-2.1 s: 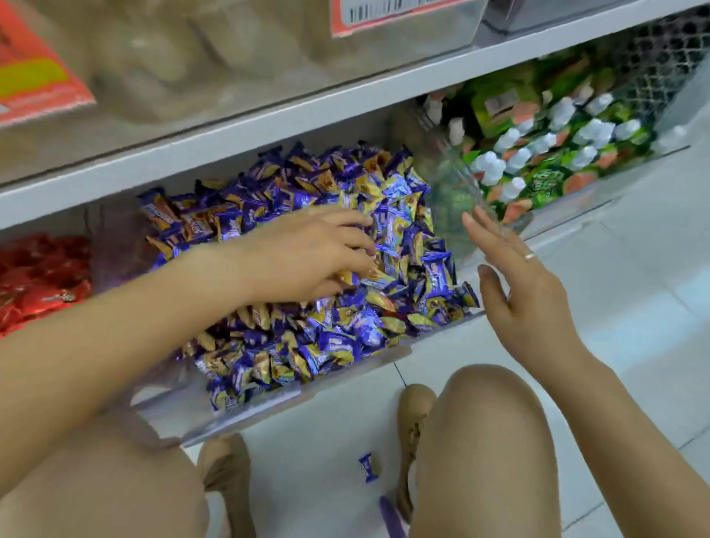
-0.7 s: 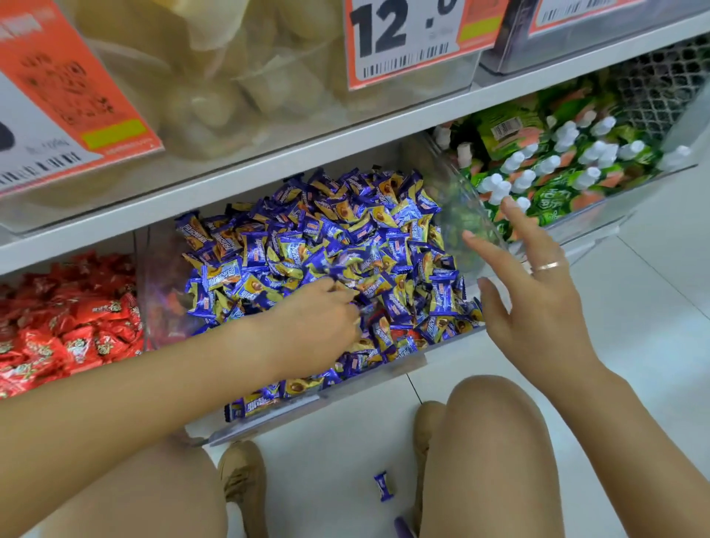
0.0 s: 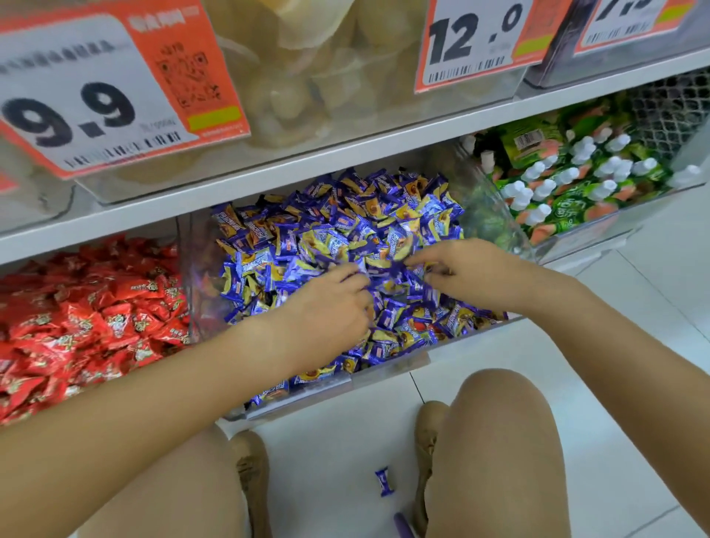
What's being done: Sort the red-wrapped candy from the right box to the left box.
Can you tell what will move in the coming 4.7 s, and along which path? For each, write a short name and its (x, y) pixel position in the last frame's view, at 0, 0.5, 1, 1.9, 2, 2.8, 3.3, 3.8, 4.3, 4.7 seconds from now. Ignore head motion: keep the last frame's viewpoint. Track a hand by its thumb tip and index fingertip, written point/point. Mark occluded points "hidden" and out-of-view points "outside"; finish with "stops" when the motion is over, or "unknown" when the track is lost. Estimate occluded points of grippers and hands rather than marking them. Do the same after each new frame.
red-wrapped candy: (417, 326) (417, 326) (417, 326) (372, 317) (370, 316) (348, 309) (334, 305) (343, 288) (353, 269) (361, 254)
red-wrapped candy: hidden hidden hidden hidden hidden hidden hidden (404, 283) (428, 300) (393, 259)
red-wrapped candy: hidden hidden hidden hidden hidden hidden hidden (447, 284) (472, 267) (477, 247)
left hand: (346, 325)/(350, 320) (389, 324)/(383, 313) (372, 331)/(356, 322) (371, 314)/(381, 294) (341, 299)/(362, 301) (320, 299)/(339, 305) (327, 295)/(344, 302) (332, 271)/(362, 257) (423, 293)/(429, 285) (398, 251)/(392, 247)
right hand: (426, 272)/(401, 259) (441, 322)/(415, 305) (407, 332)/(381, 301) (398, 310)/(375, 315) (390, 319)/(401, 328) (406, 323)/(365, 300) (397, 291)/(373, 270) (426, 271)/(407, 241) (449, 234)/(430, 210) (474, 257)/(440, 217)

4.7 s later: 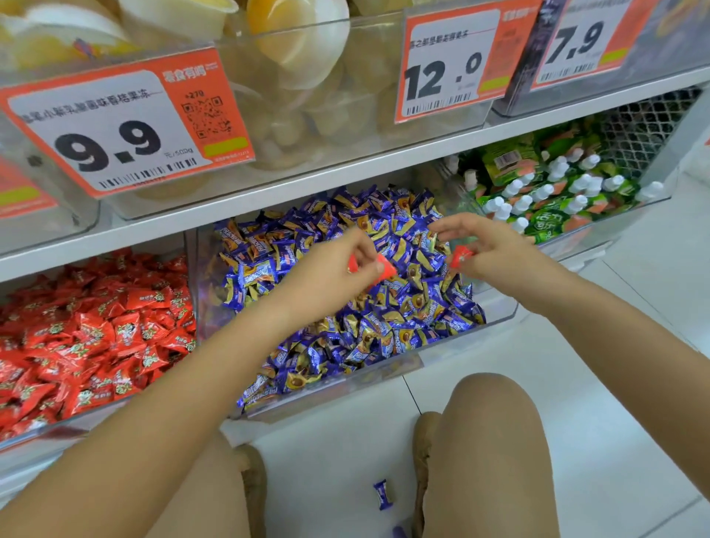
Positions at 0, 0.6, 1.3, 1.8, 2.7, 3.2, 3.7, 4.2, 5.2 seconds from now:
red-wrapped candy: (354, 264) (257, 292) hidden hidden hidden hidden hidden hidden hidden
red-wrapped candy: (383, 268) (269, 320) hidden hidden hidden hidden hidden hidden hidden
red-wrapped candy: (460, 256) (290, 314) hidden hidden hidden hidden hidden hidden hidden
red-wrapped candy: hidden hidden hidden hidden hidden hidden (459, 316) (436, 294) (382, 242)
left hand: (388, 261)/(382, 258) (302, 295)/(301, 286) (176, 299)/(177, 275) (298, 331)/(312, 311) (466, 325)/(477, 310) (408, 281)/(387, 289) (440, 313)/(420, 316) (460, 324)/(454, 295) (397, 252)/(395, 238)
right hand: (458, 266)/(426, 230) (318, 320)/(321, 278) (272, 365)/(255, 325) (413, 283)/(410, 262) (491, 271)/(491, 218) (500, 273)/(491, 230) (499, 274)/(493, 230) (498, 274)/(490, 229) (401, 254)/(423, 236)

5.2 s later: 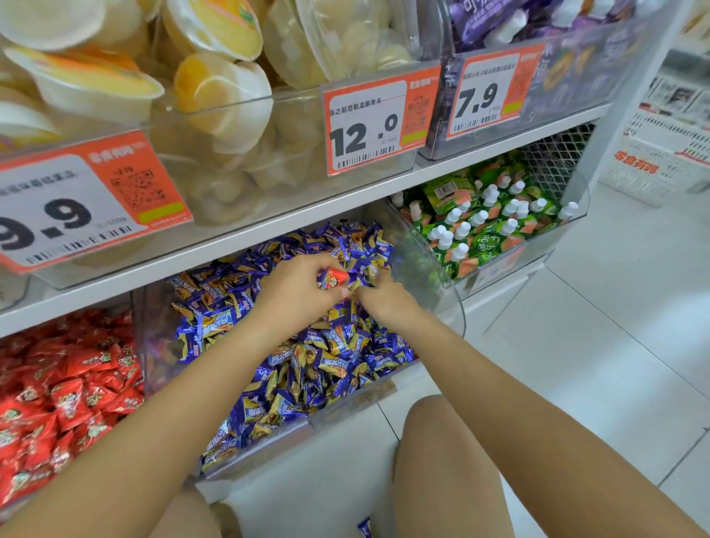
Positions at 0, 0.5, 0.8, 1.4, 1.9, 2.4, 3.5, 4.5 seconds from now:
red-wrapped candy: (334, 278) hidden hidden hidden (318, 271) (266, 279) hidden hidden
red-wrapped candy: hidden hidden hidden hidden hidden (323, 289) (323, 289) (366, 290)
left hand: (349, 286)/(347, 273) (366, 286)/(394, 269) (329, 282)/(359, 265) (334, 280)/(362, 287) (299, 295)/(340, 293) (273, 277)/(287, 286) (350, 289)/(349, 293) (384, 312)/(368, 300)
right hand: (357, 286)/(378, 266) (373, 328)/(359, 330) (370, 275)/(382, 255) (363, 299)/(348, 311) (356, 237)/(361, 254) (362, 254)/(344, 278) (383, 294)/(383, 302) (388, 316)/(407, 323)

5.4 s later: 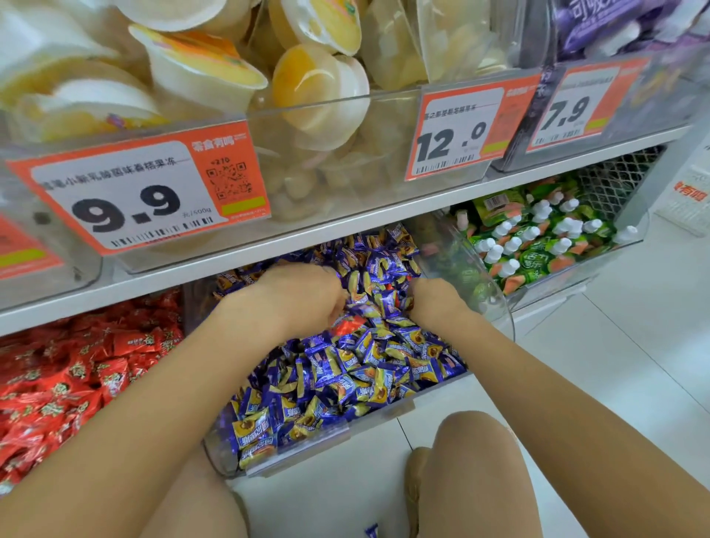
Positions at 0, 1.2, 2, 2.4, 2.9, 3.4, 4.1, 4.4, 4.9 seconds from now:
red-wrapped candy: hidden (337, 269) (321, 300) (304, 339) (327, 310) (238, 320) hidden hidden hidden
red-wrapped candy: hidden (357, 313) (353, 364) (318, 389) (260, 428) (180, 483) hidden hidden hidden
red-wrapped candy: (347, 326) (347, 326) (311, 332) (296, 337) (274, 344) (250, 352) hidden hidden hidden
red-wrapped candy: hidden (452, 302) (478, 304) (471, 299) (464, 294) (407, 317) hidden hidden hidden
left hand: (320, 303)/(327, 319) (362, 276)/(366, 271) (354, 317)/(330, 317) (310, 342)/(288, 336) (332, 316)/(319, 293) (289, 306)/(285, 326) outside/(20, 329) (98, 358)/(121, 336) (343, 308)/(355, 302)
right hand: (416, 307)/(415, 301) (424, 304)/(443, 303) (462, 301)/(435, 287) (408, 329)/(350, 305) (468, 303)/(419, 280) (387, 296)/(370, 285) (113, 362)/(80, 339) (349, 313)/(316, 319) (388, 295)/(368, 276)

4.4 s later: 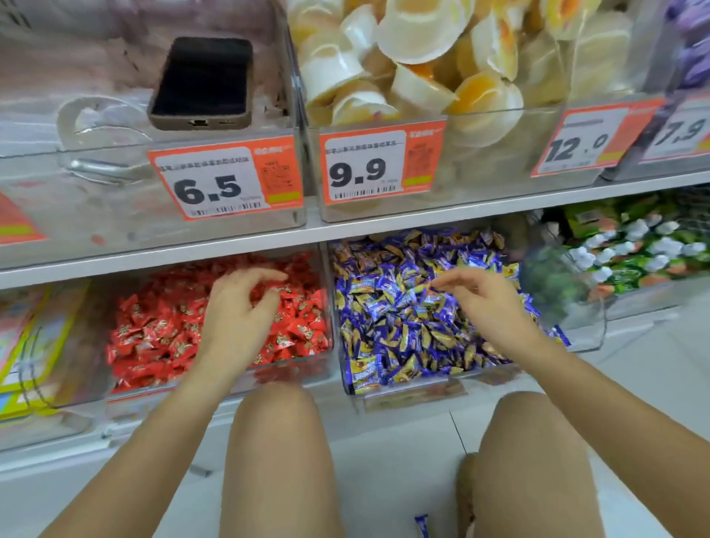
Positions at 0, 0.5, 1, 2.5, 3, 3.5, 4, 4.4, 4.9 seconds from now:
red-wrapped candy: hidden hidden hidden (516, 296) (527, 314) (430, 299) hidden hidden hidden
left hand: (276, 287)/(288, 276) (442, 288)/(449, 288) (426, 304)/(425, 296) (421, 323)/(393, 323) (467, 304)/(470, 279) (454, 302)/(447, 297) (303, 289)/(303, 279) (393, 333)/(403, 328) (449, 348)/(425, 344)
right hand: (455, 287)/(430, 286) (479, 286)/(459, 269) (444, 294)/(424, 292) (503, 265)/(533, 284) (512, 281)/(541, 299) (428, 274)/(438, 290) (429, 325)/(418, 362) (460, 278)/(444, 296) (529, 381)/(534, 361)

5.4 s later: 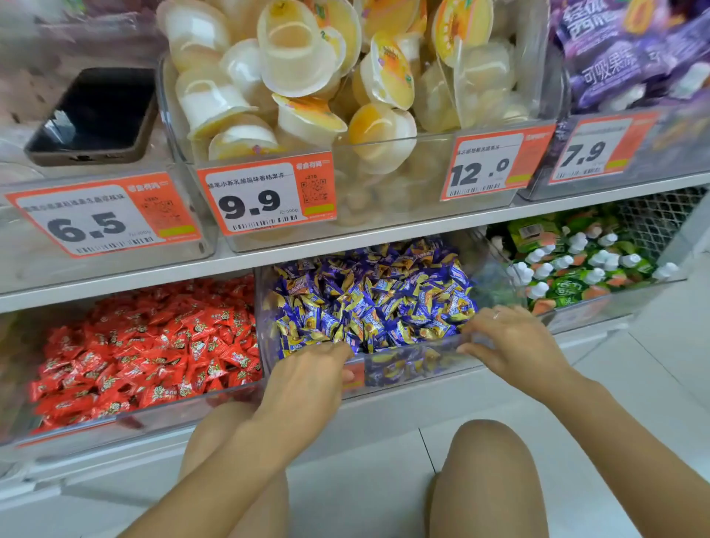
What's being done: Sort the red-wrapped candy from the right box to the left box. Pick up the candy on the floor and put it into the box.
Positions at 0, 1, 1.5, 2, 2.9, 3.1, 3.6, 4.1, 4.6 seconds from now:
purple-wrapped candy: outside outside outside outside outside outside outside (379, 513) (353, 340)
purple-wrapped candy: hidden hidden hidden hidden outside outside outside (409, 506) (413, 355)
left hand: (351, 364)/(345, 359) (130, 430)/(142, 411) (201, 357)/(201, 333) (143, 347)/(151, 342) outside outside outside/(378, 528) (391, 516)/(380, 495) (364, 347)/(354, 331)
right hand: (460, 349)/(470, 342) (277, 375)/(273, 369) (210, 390)/(216, 362) (212, 399)/(221, 380) outside outside outside (407, 503)/(410, 507) (406, 349)/(413, 347)

